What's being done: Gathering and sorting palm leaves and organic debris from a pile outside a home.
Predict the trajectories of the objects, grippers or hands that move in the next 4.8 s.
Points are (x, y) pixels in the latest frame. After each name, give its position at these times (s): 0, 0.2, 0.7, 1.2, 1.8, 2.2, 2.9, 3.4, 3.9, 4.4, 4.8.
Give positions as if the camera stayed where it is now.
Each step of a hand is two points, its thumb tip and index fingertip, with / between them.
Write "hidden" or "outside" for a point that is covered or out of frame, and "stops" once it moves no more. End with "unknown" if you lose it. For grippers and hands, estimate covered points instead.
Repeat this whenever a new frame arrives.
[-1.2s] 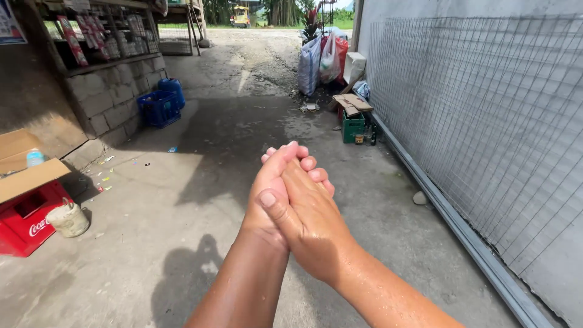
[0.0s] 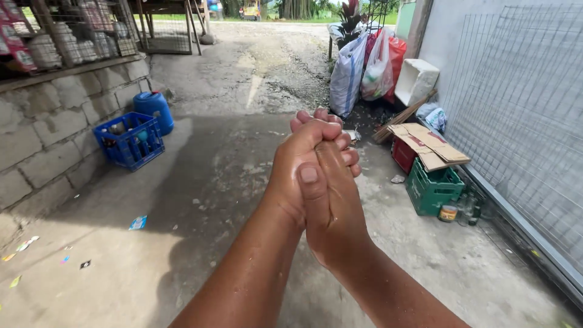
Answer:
left hand: (333, 127)/(332, 129) (296, 90)/(291, 88) (234, 45)/(247, 51) (252, 42)/(253, 46) (236, 23)/(241, 27) (247, 18)/(253, 22) (250, 19)/(254, 25) (254, 14)/(258, 17) (256, 10)/(258, 12) (261, 5)/(263, 7) (270, 3)/(272, 5)
right hand: (305, 162)/(295, 124) (279, 97)/(277, 80) (235, 56)/(235, 50) (249, 45)/(249, 45) (238, 28)/(237, 25) (252, 20)/(250, 21) (251, 22)/(251, 22) (256, 15)/(255, 16) (257, 10)/(256, 12) (262, 4)/(261, 6) (273, 3)/(271, 5)

